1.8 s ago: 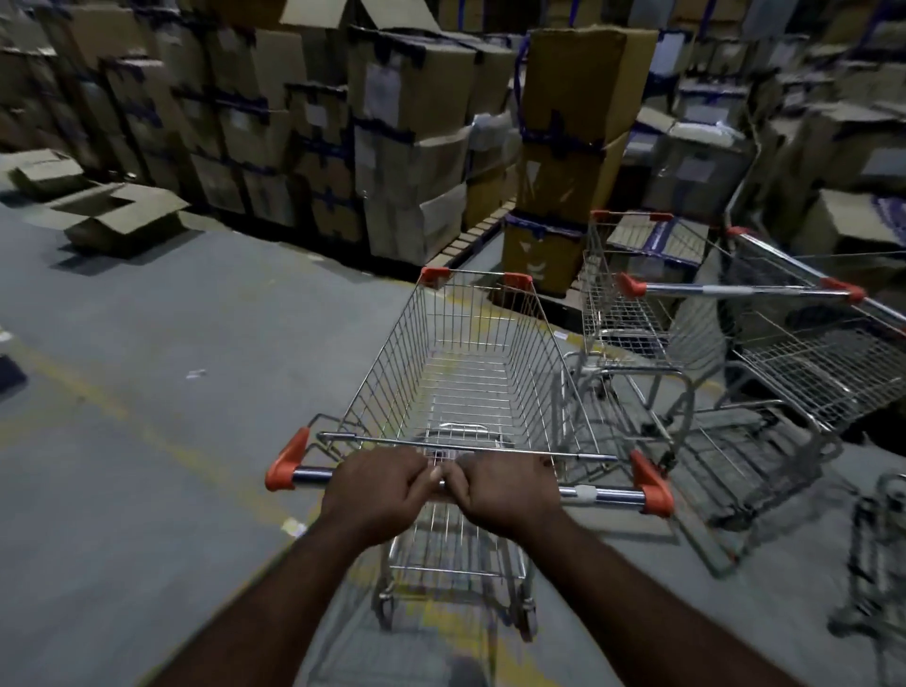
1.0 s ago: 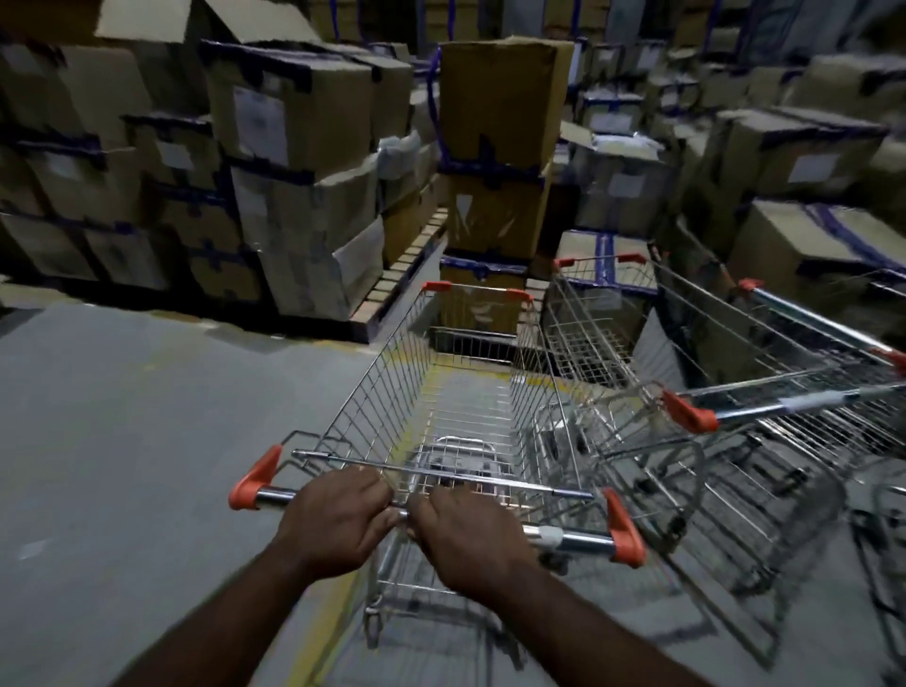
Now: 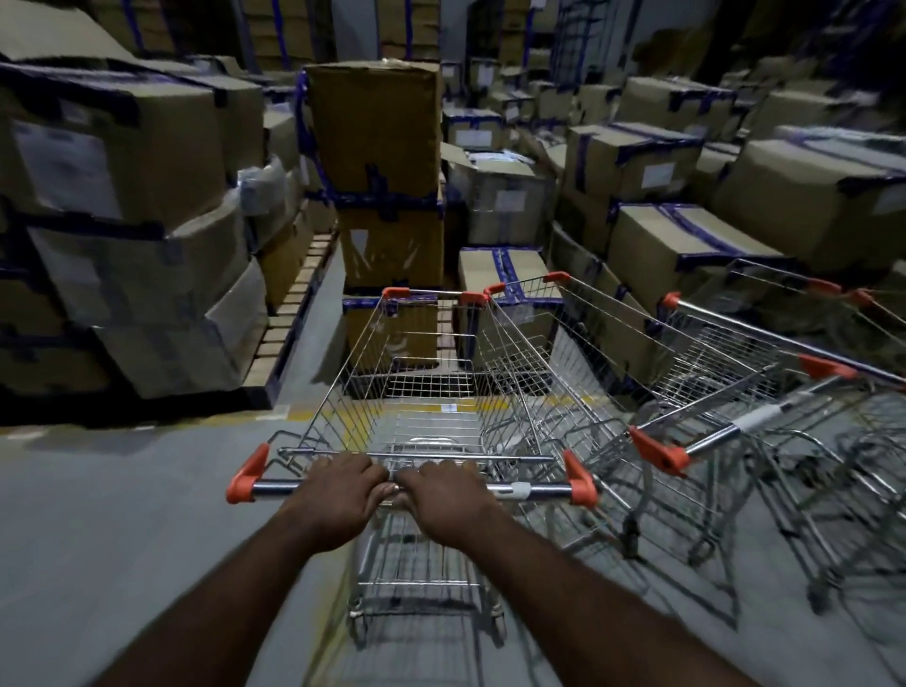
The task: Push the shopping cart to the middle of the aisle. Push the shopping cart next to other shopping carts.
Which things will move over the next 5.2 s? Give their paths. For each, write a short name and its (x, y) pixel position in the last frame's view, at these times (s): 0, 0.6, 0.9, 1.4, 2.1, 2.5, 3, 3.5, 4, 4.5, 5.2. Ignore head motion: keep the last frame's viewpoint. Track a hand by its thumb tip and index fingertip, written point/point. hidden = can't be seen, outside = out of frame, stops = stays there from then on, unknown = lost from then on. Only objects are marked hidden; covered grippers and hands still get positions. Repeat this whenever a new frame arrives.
wire shopping cart with red corners: (420, 401) (537, 415) (537, 415) hidden hidden hidden hidden hidden hidden hidden hidden
left hand: (392, 484)/(386, 487) (663, 397)/(658, 362) outside outside outside outside outside outside outside outside outside
right hand: (399, 494)/(402, 475) (677, 399)/(679, 346) outside outside outside outside outside outside outside outside outside

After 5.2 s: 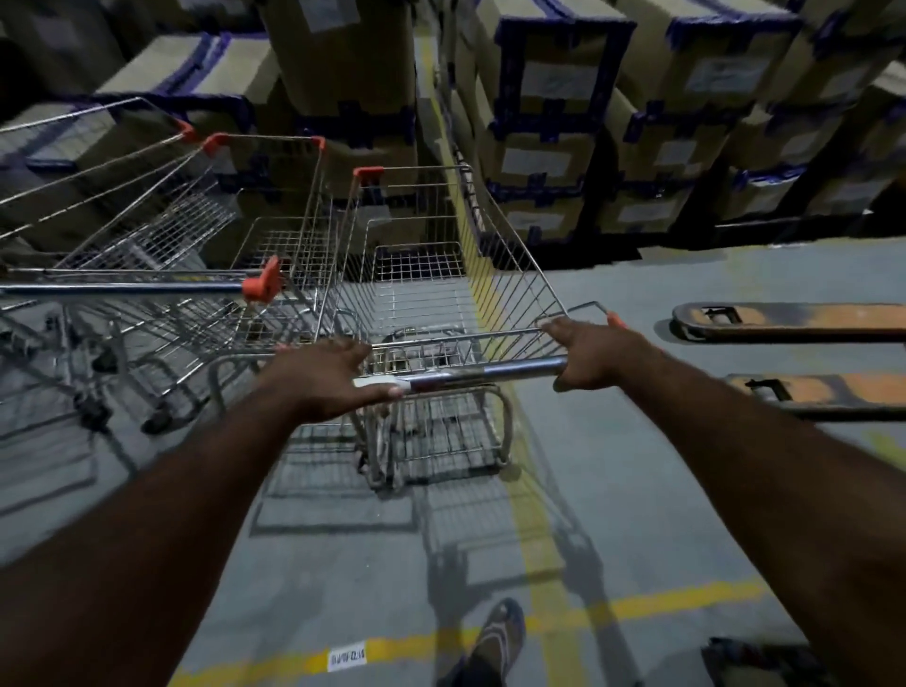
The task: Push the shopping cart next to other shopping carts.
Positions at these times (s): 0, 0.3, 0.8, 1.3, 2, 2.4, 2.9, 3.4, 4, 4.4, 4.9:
wire shopping cart with white handle label: (422, 280) (426, 287) (431, 309) (445, 332) (447, 363) (449, 375) (455, 397) (456, 420) (461, 439) stops
left hand: (402, 389)/(371, 339) (406, 415)/(371, 359) (428, 442)/(390, 406) (439, 506)/(395, 455) (455, 629)/(394, 546) (455, 675)/(394, 579) outside/(397, 639) outside outside outside outside
right hand: (555, 383)/(545, 319) (540, 413)/(551, 342) (513, 425)/(526, 404) (534, 484)/(550, 448) (561, 591)/(574, 525) (564, 628)/(582, 564) outside/(598, 613) outside/(614, 678) outside outside outside

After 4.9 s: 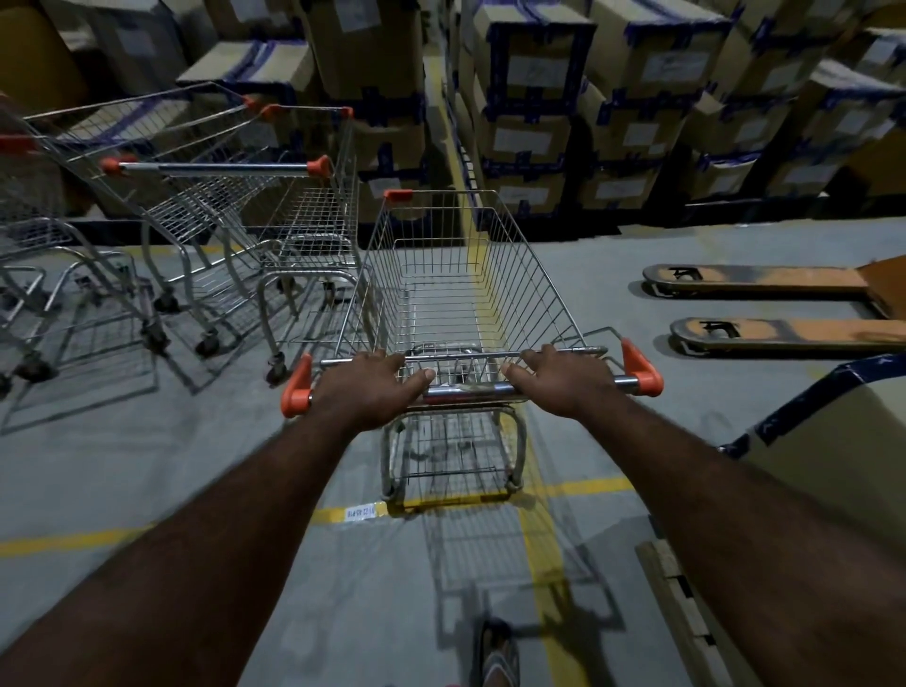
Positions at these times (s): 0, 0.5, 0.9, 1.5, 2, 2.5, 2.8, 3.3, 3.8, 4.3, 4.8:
wire shopping cart with white handle label: (450, 295) (475, 293) stops
wire shopping cart with red corners: (304, 205) (304, 205) (304, 205) (304, 205) (299, 185) (304, 191) (300, 200) (303, 227) (301, 249) (291, 271) (291, 285)
left hand: (432, 371)/(401, 351) (410, 322)/(379, 301) (252, 256)/(232, 238) (94, 177)/(85, 158) (161, 164)/(157, 165) (174, 166)/(176, 172) (149, 189)/(160, 193) (136, 233)/(144, 237) (106, 271)/(107, 282) (79, 314)/(73, 321) (40, 342)/(21, 349)
right hand: (505, 365)/(524, 351) (415, 309)/(433, 274) (261, 243)/(286, 209) (137, 158)/(176, 138) (224, 154)/(258, 152) (229, 159)/(269, 187) (203, 176)/(251, 210) (236, 241)/(291, 235) (220, 284)/(277, 290) (208, 328)/(267, 323) (271, 367)/(273, 340)

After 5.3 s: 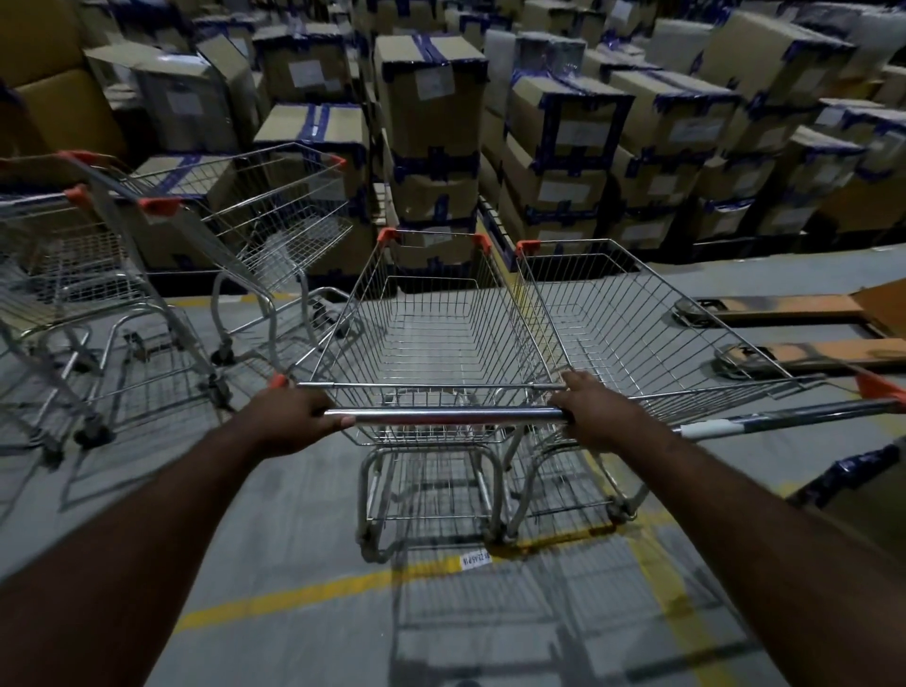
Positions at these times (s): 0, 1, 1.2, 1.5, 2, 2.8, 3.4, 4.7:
wire shopping cart with red corners: (432, 337) (419, 350) (414, 355) (413, 356) (413, 360) (405, 364) stops
left hand: (361, 418)/(330, 426) (340, 446)/(312, 447) (336, 457)/(303, 453) (345, 459)/(310, 455) (340, 468)/(321, 456) (332, 473)/(328, 456) (305, 472)/(316, 456) (302, 468)/(308, 461)
right hand: (565, 429)/(546, 399) (596, 431)/(575, 389) (597, 436)/(571, 392) (601, 438)/(578, 396) (610, 433)/(586, 397) (610, 432)/(588, 399) (603, 439)/(592, 408) (612, 445)/(584, 407)

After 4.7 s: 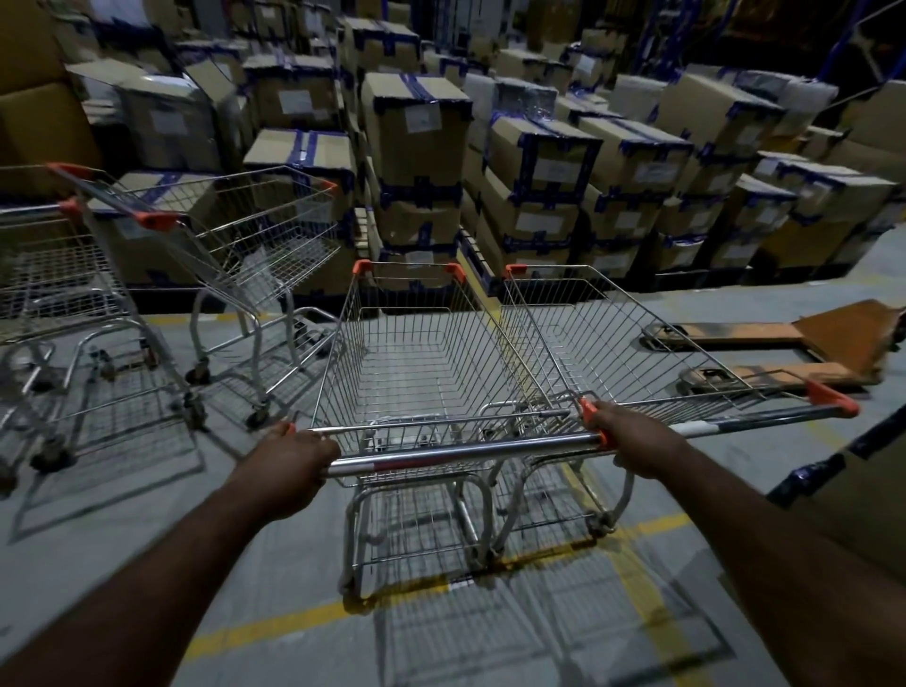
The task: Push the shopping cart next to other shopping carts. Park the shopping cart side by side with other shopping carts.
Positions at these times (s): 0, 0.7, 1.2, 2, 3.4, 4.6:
wire shopping cart with red corners: (413, 371) (417, 371) (415, 370) (415, 369) (424, 343) (424, 343)
wire shopping cart with one red front corner: (255, 244) (255, 244) (255, 244) (255, 244) (255, 244) (221, 203)
left hand: (323, 471)/(328, 465) (322, 469)/(329, 458) (332, 470)/(334, 455) (327, 469)/(337, 456) (240, 334)/(235, 334) (84, 195)/(84, 195)
right hand: (608, 448)/(582, 413) (611, 450)/(583, 407) (598, 452)/(581, 407) (602, 444)/(583, 416) (247, 329)/(270, 329) (119, 207)/(129, 194)

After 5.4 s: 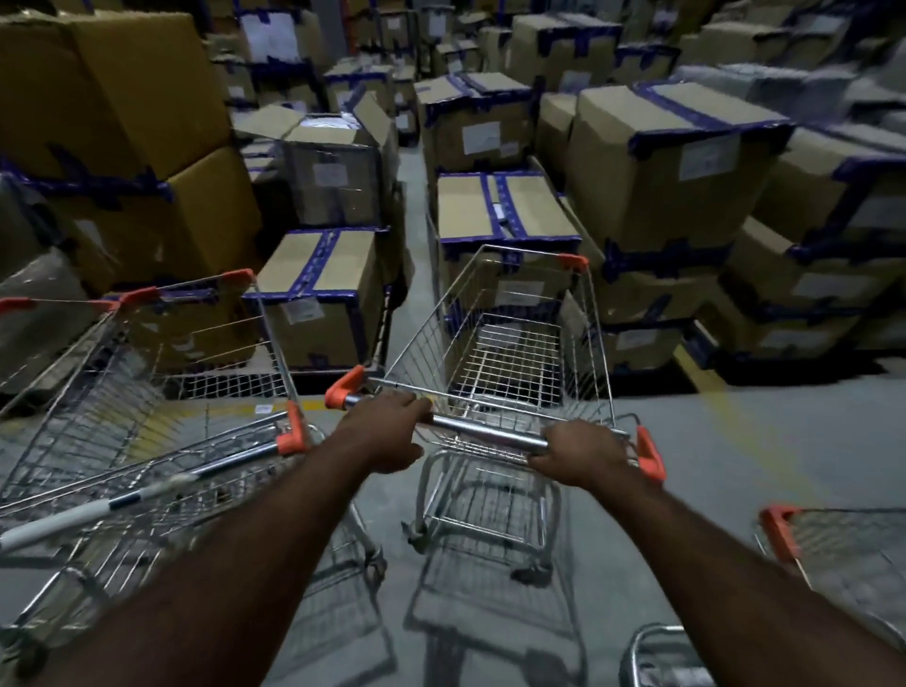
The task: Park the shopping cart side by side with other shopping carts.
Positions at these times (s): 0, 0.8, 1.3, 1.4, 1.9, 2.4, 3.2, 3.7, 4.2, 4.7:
wire shopping cart with one red front corner: (503, 354) (534, 428) (540, 489) (541, 511) (557, 649) outside outside outside outside outside
left hand: (421, 447)/(428, 400) (420, 537)/(390, 535) (403, 675)/(370, 654) outside outside outside unknown
right hand: (529, 457)/(546, 448) (636, 621)/(667, 567) outside outside outside outside unknown

